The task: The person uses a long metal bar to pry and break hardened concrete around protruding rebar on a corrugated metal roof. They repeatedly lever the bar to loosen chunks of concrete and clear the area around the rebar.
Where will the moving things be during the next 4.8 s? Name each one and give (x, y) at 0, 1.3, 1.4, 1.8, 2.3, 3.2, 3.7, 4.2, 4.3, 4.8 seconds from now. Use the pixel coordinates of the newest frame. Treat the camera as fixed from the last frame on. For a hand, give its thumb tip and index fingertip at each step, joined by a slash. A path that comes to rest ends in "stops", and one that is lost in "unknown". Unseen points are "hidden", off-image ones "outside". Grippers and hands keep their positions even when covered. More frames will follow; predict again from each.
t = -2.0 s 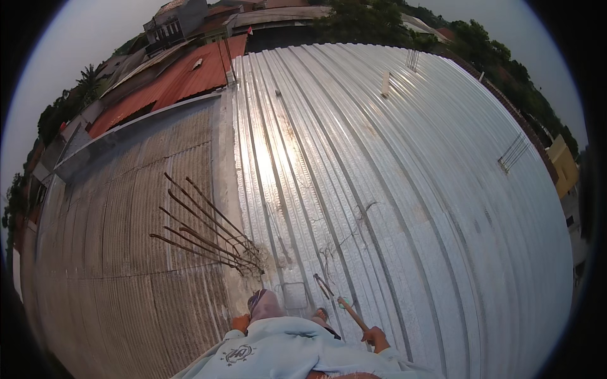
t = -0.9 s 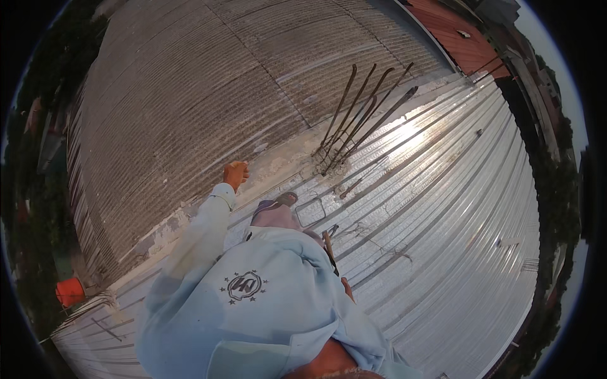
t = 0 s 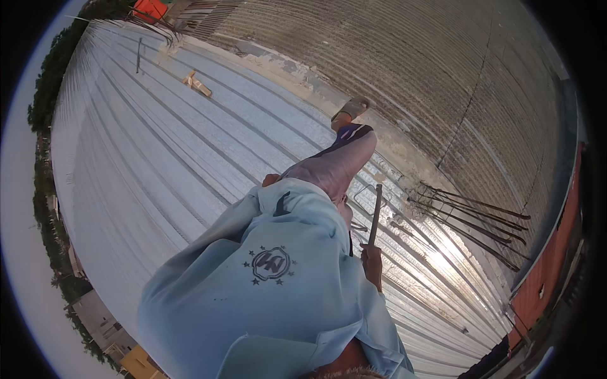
long rusty metal bar: (375, 223) (386, 176) (385, 173) (365, 173) (297, 131) (202, 84) (160, 89) (157, 96) (152, 90) (129, 82)
left hand: (278, 181)/(276, 183) (264, 173)/(265, 175) (262, 186)/(260, 187) (260, 201)/(258, 202) (205, 160)/(208, 160) (178, 200)/(184, 199) (136, 180)/(140, 180) (120, 159)/(123, 160) (123, 151)/(126, 152) (100, 136)/(103, 137)
right hand: (361, 241)/(363, 245) (377, 191)/(380, 194) (377, 186)/(380, 189) (367, 192)/(370, 195) (325, 166)/(329, 167) (210, 88)/(212, 86) (163, 99)/(166, 97) (156, 101)/(159, 99) (150, 98)/(154, 96) (127, 91)/(130, 91)

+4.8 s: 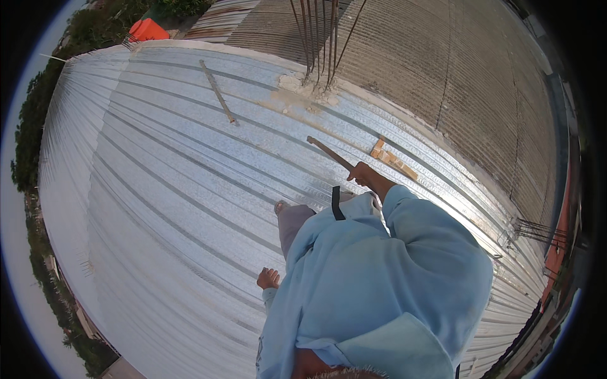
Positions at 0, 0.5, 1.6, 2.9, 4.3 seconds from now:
long rusty metal bar: (337, 158) (323, 188) (286, 117) (262, 98) (278, 72)
left hand: (261, 264)/(265, 264) (192, 208)/(196, 209) (192, 102)/(194, 105) outside (253, 41)/(255, 43)
right hand: (348, 180)/(352, 179) (322, 206)/(327, 206) (275, 135)/(282, 136) (248, 98)/(248, 104) (274, 64)/(269, 69)

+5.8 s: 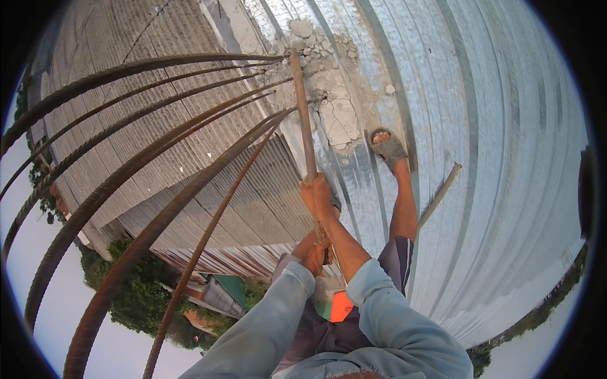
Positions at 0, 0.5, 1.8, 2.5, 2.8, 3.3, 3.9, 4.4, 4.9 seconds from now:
long rusty metal bar: (309, 152) (315, 149) (315, 155) (333, 151) (337, 157) (357, 151) (360, 138) (339, 147) (335, 153)
left hand: (331, 238)/(333, 244) (341, 234)/(340, 237) (338, 241)/(335, 232) (366, 233)/(361, 235) (382, 240)/(380, 242) (413, 237)/(411, 240) (426, 206)/(426, 210) (381, 215)/(382, 216) (376, 228)/(377, 233)
right hand: (302, 183)/(315, 179) (313, 182)/(317, 177) (306, 185)/(316, 181) (332, 182)/(345, 174) (344, 197)/(357, 183) (367, 187)/(375, 178) (370, 169)/(381, 159) (343, 179)/(353, 171) (337, 182)/(347, 177)

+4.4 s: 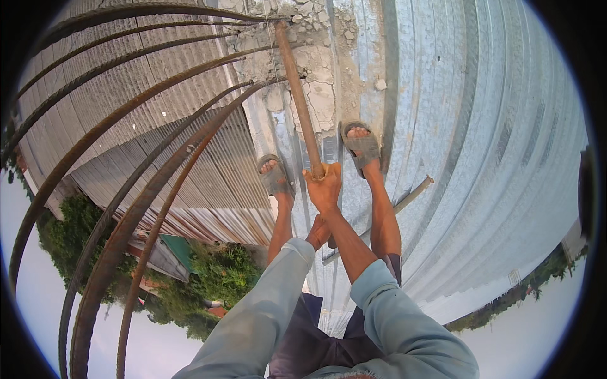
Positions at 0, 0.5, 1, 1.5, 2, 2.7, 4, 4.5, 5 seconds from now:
long rusty metal bar: (308, 135) (303, 144) (309, 135) (306, 136) (302, 144) (309, 143) (285, 200) (281, 184) (271, 161)
left hand: (339, 217)/(340, 218) (334, 236)/(333, 240) (342, 218)/(341, 223) (332, 222)/(336, 223) (331, 237)/(329, 241) (340, 217)/(338, 221) (317, 282)/(314, 285) (313, 271)/(312, 272) (300, 237)/(297, 239)
right hand: (306, 173)/(319, 167) (298, 178)/(312, 173) (308, 173)/(313, 172) (305, 175)/(316, 168) (298, 181)/(308, 175) (304, 171)/(307, 169) (286, 240)/(293, 239) (279, 221)/(285, 218) (267, 186)/(267, 187)

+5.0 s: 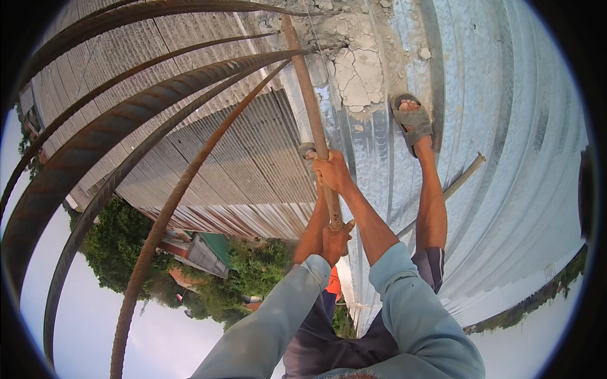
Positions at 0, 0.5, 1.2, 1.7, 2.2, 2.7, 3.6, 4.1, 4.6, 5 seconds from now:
long rusty metal bar: (319, 137) (313, 123) (313, 159) (295, 191) (268, 168) (261, 125) (267, 112) (260, 111) (264, 109) (258, 129)
left hand: (352, 223)/(348, 226) (348, 210)/(342, 207) (322, 257)/(314, 260) (312, 278)/(306, 285) (300, 245)/(300, 254) (280, 191)/(280, 199) (286, 187)/(286, 194) (279, 186)/(279, 192) (279, 189)/(276, 195) (272, 185)/(270, 190)
right hand: (316, 165)/(316, 166) (304, 140)/(310, 145) (300, 190)/(305, 194) (284, 229)/(296, 228) (270, 199)/(279, 192) (257, 146)/(267, 139) (261, 135)/(274, 126) (253, 135)/(266, 129) (258, 136)/(271, 133) (176, 181)/(207, 88)

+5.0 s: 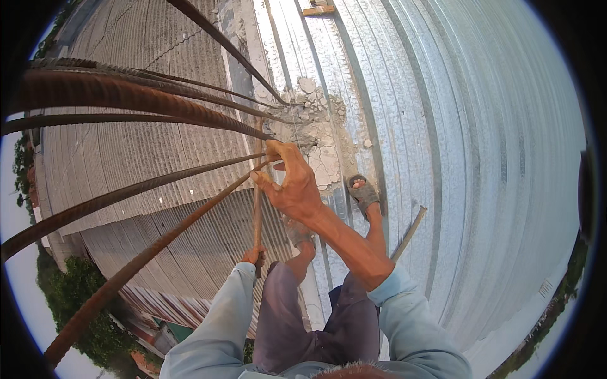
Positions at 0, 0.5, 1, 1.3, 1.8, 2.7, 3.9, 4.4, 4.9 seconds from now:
long rusty metal bar: (257, 201) (260, 189) (266, 190) (260, 180) (260, 185) (262, 189) (255, 218) (264, 214) (265, 210)
left hand: (265, 244)/(263, 248) (267, 251)/(263, 253) (271, 245)/(265, 250) (269, 252)/(264, 258) (270, 250)/(265, 258) (264, 249)/(266, 256) (260, 249)/(267, 251) (275, 253)/(273, 251) (275, 253)/(273, 251)
right hand: (251, 173)/(267, 146) (286, 113)/(274, 105) (301, 55)/(295, 63) (211, 30)/(203, 41) (116, 35)/(109, 66) (253, 29)/(223, 20) (218, 10)/(229, 32) (219, 8)/(225, 26) outside

